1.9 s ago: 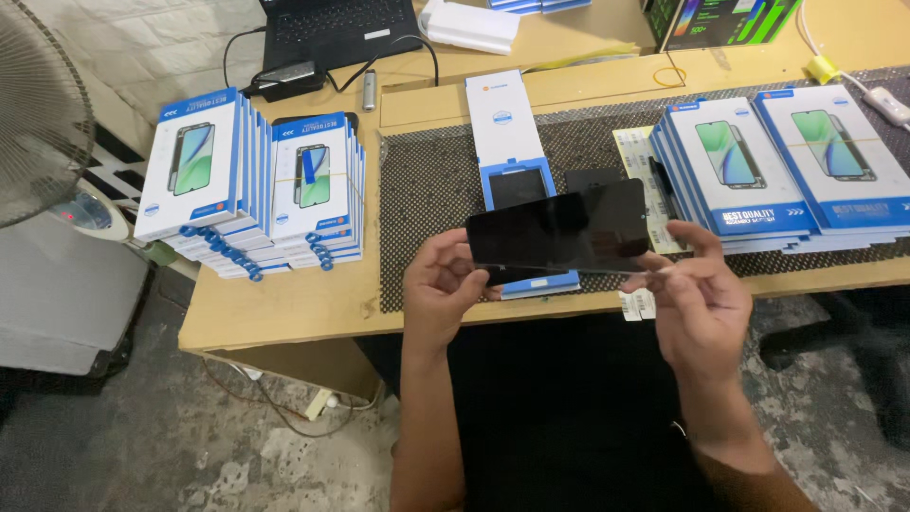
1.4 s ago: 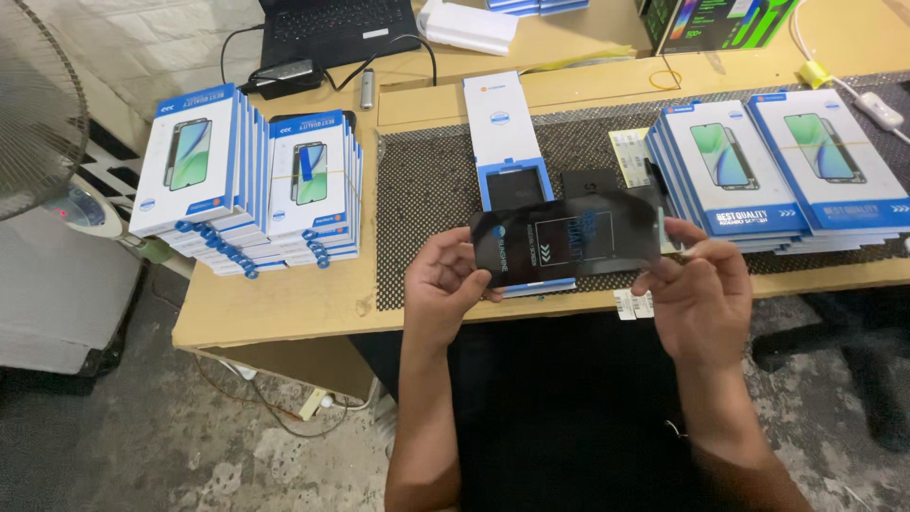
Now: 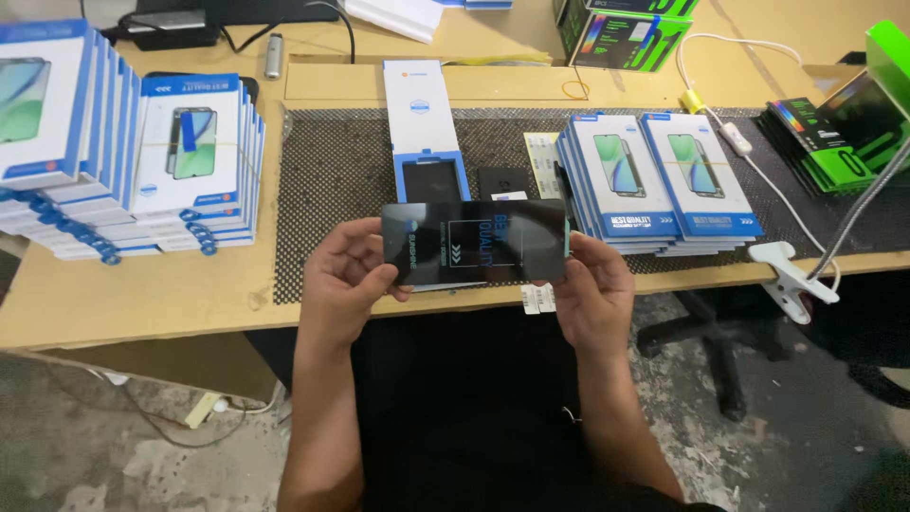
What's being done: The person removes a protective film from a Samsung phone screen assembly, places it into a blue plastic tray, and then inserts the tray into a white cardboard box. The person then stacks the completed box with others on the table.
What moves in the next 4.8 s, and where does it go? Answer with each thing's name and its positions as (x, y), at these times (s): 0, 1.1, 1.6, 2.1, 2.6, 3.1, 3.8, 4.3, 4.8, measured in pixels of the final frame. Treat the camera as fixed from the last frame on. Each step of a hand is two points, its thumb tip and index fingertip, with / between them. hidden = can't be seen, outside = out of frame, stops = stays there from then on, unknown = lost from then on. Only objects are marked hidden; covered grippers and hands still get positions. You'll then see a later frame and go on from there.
phone screen assembly with protective film: (475, 242) (484, 250) (481, 252) (480, 251) (482, 253) (481, 254) (469, 277) (479, 280) (485, 282)
left hand: (391, 272)/(379, 225) (400, 272)/(393, 226) (397, 274)/(390, 227) (398, 270)/(390, 227) (401, 271)/(394, 228) (400, 272)/(395, 228) (402, 266)/(413, 234) (400, 265)/(409, 244) (411, 269)/(419, 251)
right hand: (571, 266)/(578, 238) (573, 258)/(576, 250) (568, 264)/(573, 256) (567, 265)/(573, 258) (564, 265)/(572, 260) (565, 269)/(571, 261) (549, 285)/(553, 287) (560, 269)/(562, 268) (565, 257)/(565, 260)

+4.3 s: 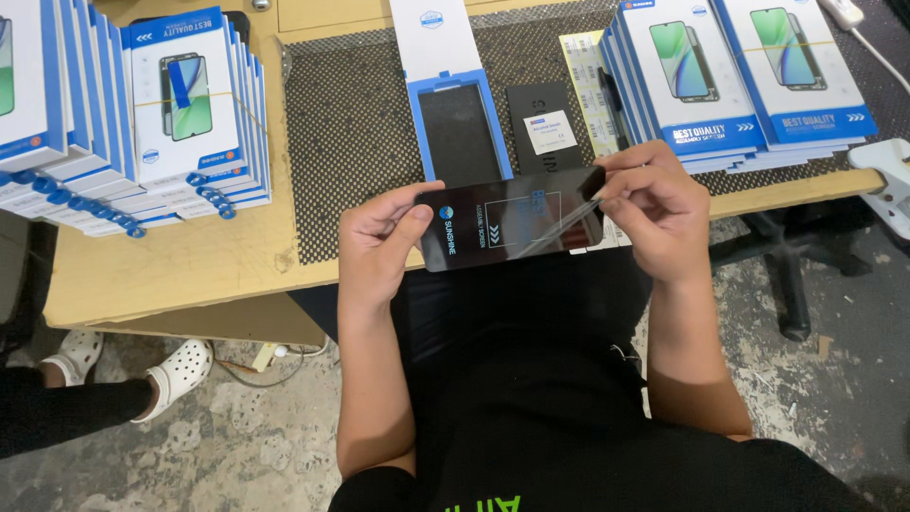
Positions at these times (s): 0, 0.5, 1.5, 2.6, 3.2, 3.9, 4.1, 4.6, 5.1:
phone screen assembly with protective film: (509, 219) (516, 220) (516, 227) (522, 237) (504, 214) (517, 205) (501, 199) (497, 175) (551, 143)
left hand: (419, 210)/(426, 185) (431, 214)/(438, 193) (429, 218)/(438, 196) (438, 220)/(448, 208) (409, 208)/(417, 186) (436, 207)/(441, 177) (418, 206)/(422, 175) (404, 204)/(403, 171) (519, 241)/(478, 168)
right hand: (604, 197)/(607, 195) (610, 183)/(610, 185) (615, 172)/(615, 173) (642, 208)/(639, 214) (654, 247)/(657, 247) (476, 340)/(458, 230) (502, 320)/(494, 207) (586, 254)/(587, 175) (545, 254)/(544, 200)

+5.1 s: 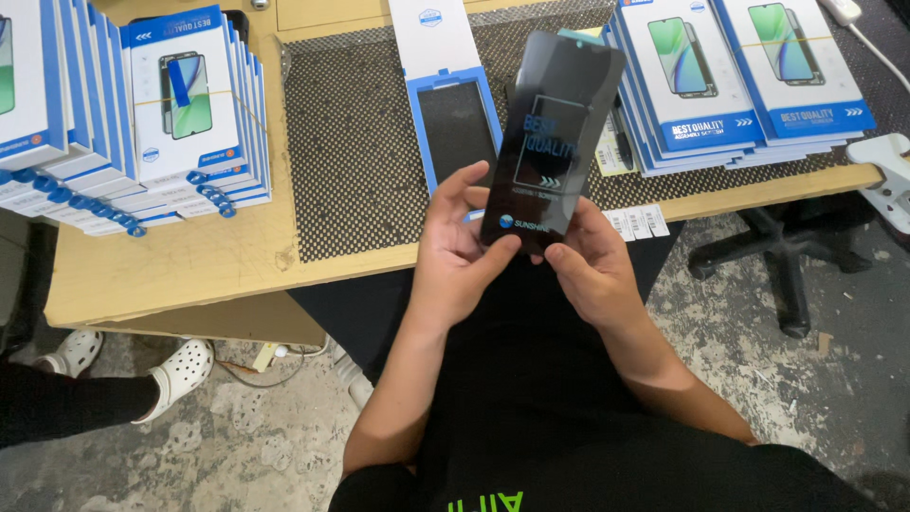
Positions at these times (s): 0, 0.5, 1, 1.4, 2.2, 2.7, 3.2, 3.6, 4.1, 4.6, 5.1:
phone screen assembly with protective film: (552, 142) (547, 167) (507, 176) (501, 184) (529, 199) (525, 189) (518, 188) (516, 187) (505, 178) (501, 174) (496, 171)
left hand: (520, 239)/(479, 167) (538, 263)/(490, 174) (516, 256)/(509, 188) (495, 234)/(504, 185) (507, 245)/(525, 193) (515, 245)/(529, 192) (513, 240)/(525, 189) (514, 239)/(524, 187) (511, 239)/(519, 205) (505, 232)/(518, 214) (504, 232)/(512, 187)
right hand: (546, 253)/(545, 199) (555, 246)/(551, 220) (503, 294)/(529, 217) (544, 276)/(536, 225) (554, 243)/(550, 218) (528, 218)/(537, 220) (525, 214)/(531, 221) (524, 217)/(530, 224) (514, 230)/(519, 233) stops

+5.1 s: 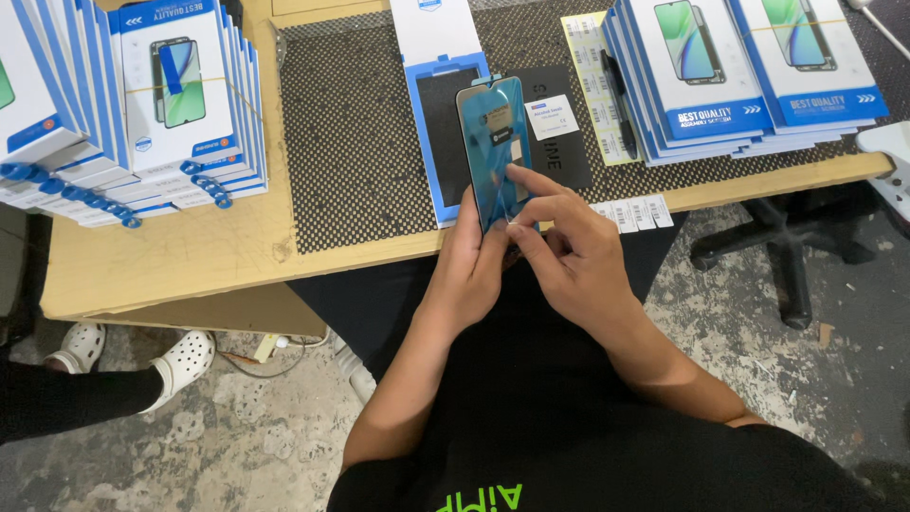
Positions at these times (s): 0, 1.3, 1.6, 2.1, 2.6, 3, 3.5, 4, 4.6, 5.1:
phone screen assembly with protective film: (495, 159) (491, 160) (491, 159) (468, 160) (453, 158) (457, 164) (487, 177) stops
left hand: (503, 222)/(511, 176) (496, 224)/(499, 173) (491, 217)/(496, 168) (496, 253)/(469, 155) (484, 263)/(452, 142) (486, 274)/(450, 146) (512, 289)/(476, 151) (504, 281)/(482, 155) (500, 269)/(485, 156) (498, 262)/(488, 155)
right hand: (517, 224)/(517, 227) (519, 236)/(523, 239) (510, 249)/(512, 252) (541, 295)/(551, 289) (536, 338)/(515, 346) (519, 293)/(513, 293) (518, 273)/(509, 284) (515, 269)/(506, 286) (508, 273)/(510, 293) (504, 273)/(511, 293)

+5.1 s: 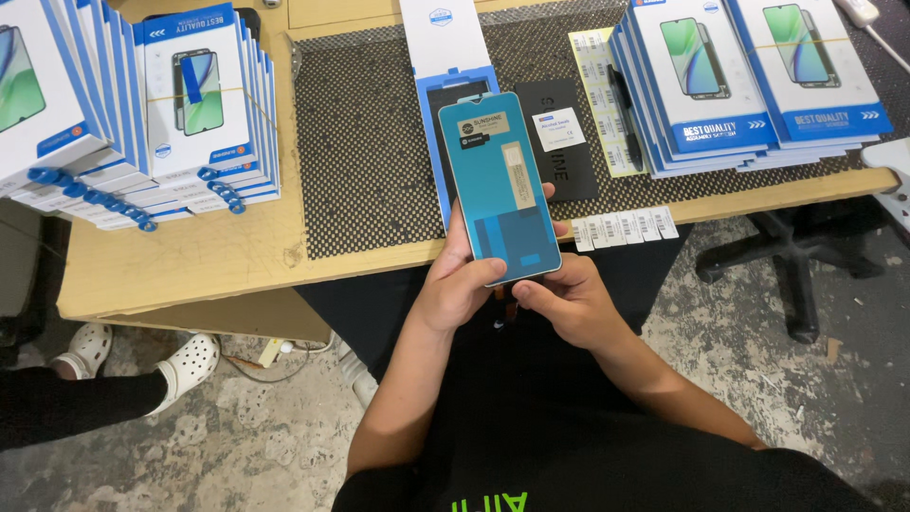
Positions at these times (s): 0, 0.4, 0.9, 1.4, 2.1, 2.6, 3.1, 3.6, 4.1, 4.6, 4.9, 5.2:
phone screen assembly with protective film: (499, 189) (501, 190) (502, 189) (501, 189) (502, 191) (496, 186) (488, 183) (483, 181) (481, 176) (477, 167) (466, 162) (461, 156)
left hand: (508, 272)/(499, 168) (509, 264)/(502, 170) (513, 259)/(500, 170) (512, 256)/(498, 171) (515, 261)/(496, 169) (505, 255)/(490, 163) (495, 255)/(479, 162) (489, 255)/(472, 160) (487, 249)/(470, 157) (482, 239)/(465, 148) (474, 231)/(454, 142) (471, 224)/(451, 138)
right hand: (512, 283)/(519, 304) (509, 286)/(506, 291) (506, 294)/(503, 277) (498, 289)/(499, 275) (511, 290)/(505, 279) (531, 273)/(529, 306) (535, 271)/(530, 304) (518, 272)/(525, 303) (503, 280)/(518, 296) (496, 299)/(505, 300) (492, 328)/(499, 322) (499, 334)/(504, 326)

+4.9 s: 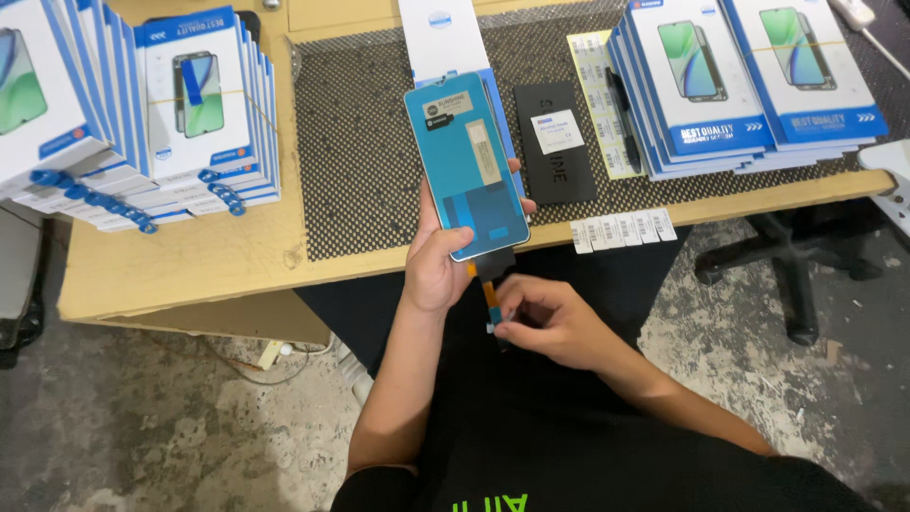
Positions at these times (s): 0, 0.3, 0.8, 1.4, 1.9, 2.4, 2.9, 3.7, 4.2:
phone screen assembly with protective film: (466, 166) (461, 161) (457, 159) (455, 159) (458, 162) (461, 163) (463, 166) (490, 182) (477, 173)
left hand: (474, 234)/(454, 147) (471, 227)/(452, 143) (469, 224)/(449, 140) (464, 220)/(454, 145) (473, 234)/(446, 148) (474, 236)/(453, 152) (474, 238)/(459, 157) (518, 298)/(467, 175) (506, 253)/(454, 166)
right hand: (492, 331)/(499, 324) (500, 337)/(505, 329) (515, 348)/(526, 323) (524, 368)/(508, 370) (524, 383)/(509, 368) (522, 352)/(506, 328) (519, 335)/(508, 317) (513, 247)/(498, 234) (504, 268)/(514, 190)

